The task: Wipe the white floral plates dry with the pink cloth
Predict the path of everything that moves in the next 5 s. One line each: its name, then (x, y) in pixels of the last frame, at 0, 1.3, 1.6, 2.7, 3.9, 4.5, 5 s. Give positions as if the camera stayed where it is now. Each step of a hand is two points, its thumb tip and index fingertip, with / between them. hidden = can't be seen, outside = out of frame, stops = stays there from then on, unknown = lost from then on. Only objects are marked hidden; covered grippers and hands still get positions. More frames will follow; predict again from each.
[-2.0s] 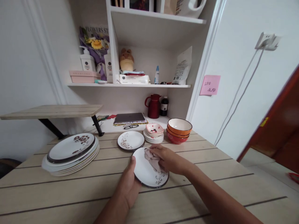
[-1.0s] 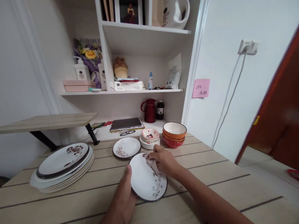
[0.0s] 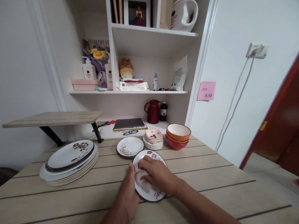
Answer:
pink cloth: (143, 180) (150, 154) (139, 171) (139, 180) (138, 167) (156, 161) (148, 155)
right hand: (144, 178)/(139, 170) (152, 160)/(149, 151) (144, 178)/(137, 169) (144, 190)/(138, 180) (142, 178)/(135, 168) (163, 161)/(157, 155) (148, 162)/(147, 161)

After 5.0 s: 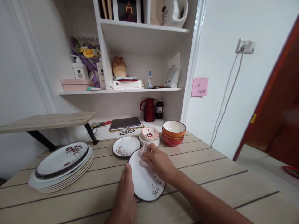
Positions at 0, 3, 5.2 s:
pink cloth: (144, 154) (138, 176) (137, 173)
right hand: (144, 161)/(144, 160) (137, 182)/(134, 170) (136, 178)/(133, 169)

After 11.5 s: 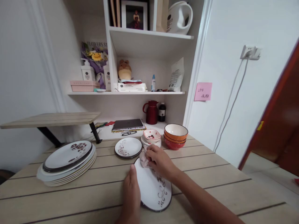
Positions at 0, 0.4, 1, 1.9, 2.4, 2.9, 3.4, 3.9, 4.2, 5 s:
white floral plate: (152, 183) (152, 182) (151, 182) (148, 178) (146, 176) (149, 180) (150, 180) (151, 183) (147, 178) (149, 178)
pink cloth: (145, 159) (161, 182) (144, 158) (146, 159) (153, 201) (155, 166) (155, 164) (143, 158) (162, 190) (156, 164)
right hand: (150, 163)/(149, 162) (160, 184)/(158, 181) (148, 161)/(144, 160) (149, 160)/(147, 158) (151, 202)/(150, 195) (157, 164)/(155, 162) (156, 157)/(155, 156) (147, 162)/(145, 160) (160, 184)/(158, 184) (154, 158)/(155, 158)

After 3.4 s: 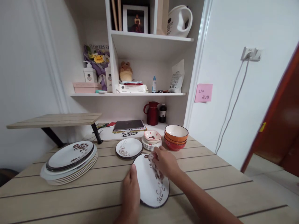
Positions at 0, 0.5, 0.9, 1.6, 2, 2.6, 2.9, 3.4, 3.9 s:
pink cloth: (156, 165) (143, 159) (162, 190) (156, 165) (141, 171) (166, 177) (153, 164) (144, 192) (157, 168)
left hand: (135, 164)/(140, 167) (135, 164)/(142, 169) (130, 165)/(136, 168) (134, 164)/(138, 166) (133, 165)/(142, 170) (133, 165)/(136, 167) (135, 165)/(138, 167) (128, 165)/(138, 171) (134, 165)/(137, 167)
right hand: (156, 158)/(155, 157) (147, 163)/(146, 161) (160, 185)/(158, 185) (155, 159)/(156, 159) (142, 175)/(141, 173) (162, 174)/(160, 170) (152, 161)/(152, 158) (141, 192)/(137, 183) (159, 169)/(156, 166)

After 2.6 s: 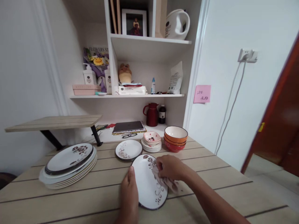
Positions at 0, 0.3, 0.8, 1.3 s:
pink cloth: (166, 179) (153, 165) (144, 195) (157, 170)
right hand: (162, 175)/(160, 171) (152, 162)/(152, 159) (141, 195)/(137, 185) (159, 171)/(156, 168)

